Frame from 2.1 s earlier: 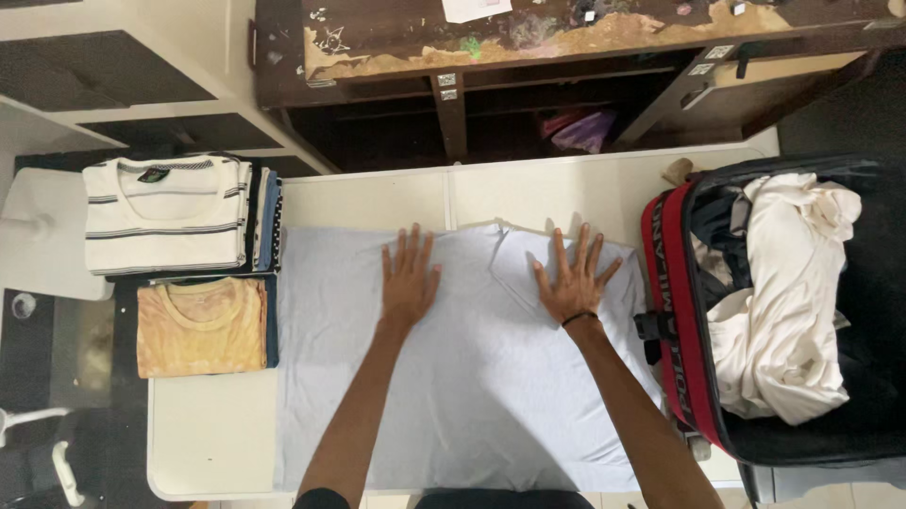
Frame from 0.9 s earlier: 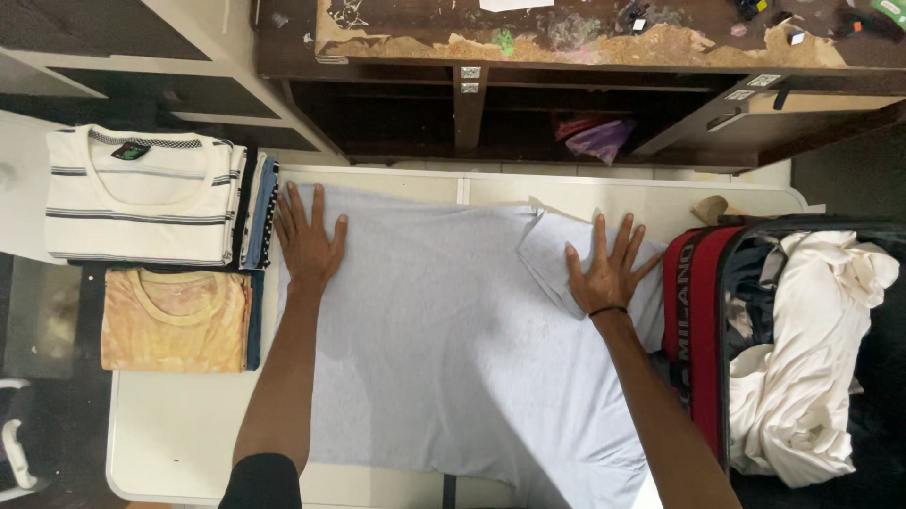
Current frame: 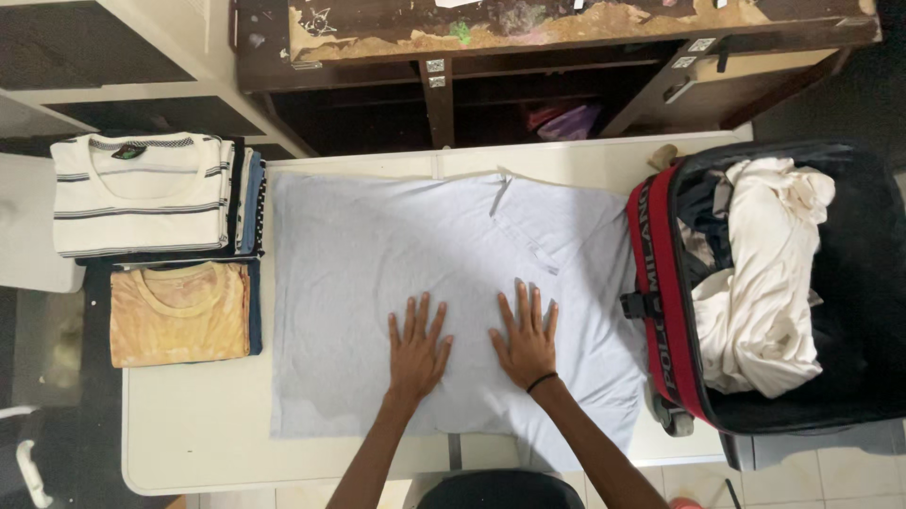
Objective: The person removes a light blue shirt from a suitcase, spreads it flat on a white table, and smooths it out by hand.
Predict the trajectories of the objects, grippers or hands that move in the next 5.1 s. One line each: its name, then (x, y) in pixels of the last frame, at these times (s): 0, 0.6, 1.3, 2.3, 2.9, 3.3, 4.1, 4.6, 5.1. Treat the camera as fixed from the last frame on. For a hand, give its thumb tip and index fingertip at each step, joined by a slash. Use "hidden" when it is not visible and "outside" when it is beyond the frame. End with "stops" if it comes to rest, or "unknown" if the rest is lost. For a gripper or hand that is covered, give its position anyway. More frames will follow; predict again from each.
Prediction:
light blue T-shirt: (456, 304) (446, 316) (450, 335) (462, 333) (456, 335) (452, 328) (457, 319) (461, 312) (460, 307)
left hand: (449, 336)/(441, 302) (337, 385)/(314, 355) (321, 428)/(293, 404) (375, 423)/(355, 394) (424, 406)/(407, 375) (378, 394)/(363, 365) (441, 354)/(427, 322) (355, 346)/(331, 322) (444, 311)/(432, 280)
right hand: (491, 329)/(502, 293) (547, 355)/(567, 322) (572, 422)/(597, 390) (583, 440)/(603, 407) (514, 405)/(525, 371) (538, 404)/(553, 369) (481, 353)/(489, 319) (575, 335)/(599, 304) (477, 327)/(483, 293)

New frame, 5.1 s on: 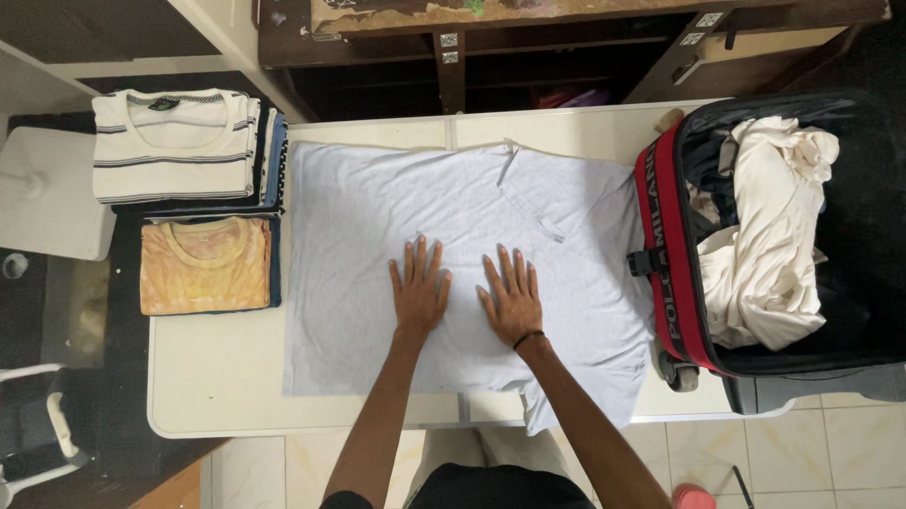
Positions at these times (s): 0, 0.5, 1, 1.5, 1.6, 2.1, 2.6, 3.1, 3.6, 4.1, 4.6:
light blue T-shirt: (464, 271) (467, 268) (463, 266) (464, 261) (466, 262) (470, 262) (465, 270) (464, 277) (461, 286) (463, 295) (470, 301)
left hand: (448, 276)/(436, 245) (360, 275)/(338, 250) (413, 252)/(398, 221) (388, 219)/(369, 190) (376, 218)/(354, 191) (370, 224)/(354, 197) (440, 307)/(428, 275) (352, 330)/(330, 304) (356, 364)/(335, 338) (401, 391)/(386, 360) (484, 406)/(480, 375)
right hand: (481, 290)/(487, 257) (574, 281)/(596, 250) (501, 276)/(510, 239) (508, 274)/(514, 237) (522, 276)/(530, 241) (580, 267)/(609, 237) (518, 301)/(528, 268) (592, 312)/(618, 281) (555, 362)/(568, 329) (556, 378)/(570, 345) (591, 386)/(609, 354)

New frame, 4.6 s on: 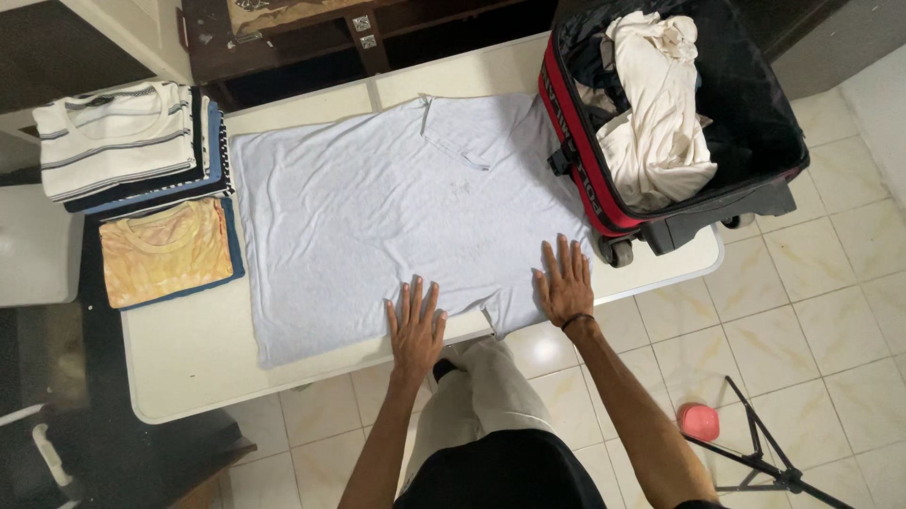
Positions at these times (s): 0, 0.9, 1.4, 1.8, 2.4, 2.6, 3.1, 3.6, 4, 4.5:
light blue T-shirt: (413, 222) (439, 231) (439, 235) (439, 235) (442, 234) (437, 232) (434, 231) (412, 224) (408, 215) (411, 215)
left hand: (445, 315)/(434, 286) (527, 349)/(517, 319) (528, 380)/(509, 358) (518, 356)/(502, 341) (521, 346)/(514, 343) (524, 350)/(511, 334) (534, 352)/(527, 337) (477, 281)/(472, 276) (472, 285)/(456, 281) (468, 265)/(456, 261)
right hand: (536, 272)/(548, 242) (567, 292)/(575, 258) (581, 331)/(595, 297) (597, 343)/(603, 329) (581, 336)/(583, 337) (575, 332)/(582, 323) (582, 312)/(571, 302) (546, 213)/(540, 210) (552, 256)/(560, 236) (563, 259)/(573, 248)

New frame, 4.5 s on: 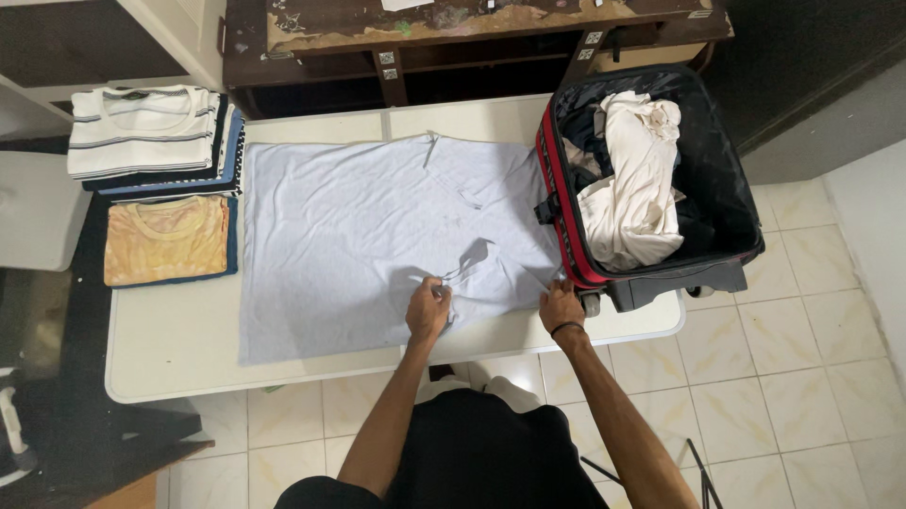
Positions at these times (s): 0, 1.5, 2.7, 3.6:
light blue T-shirt: (401, 238) (419, 239) (428, 236) (402, 242)
left hand: (450, 290)/(439, 285) (462, 293)/(453, 278) (493, 315)/(470, 291) (343, 297)/(320, 276)
right hand: (542, 294)/(552, 284) (505, 246)/(503, 232) (514, 271)/(515, 240) (461, 252)/(468, 223)

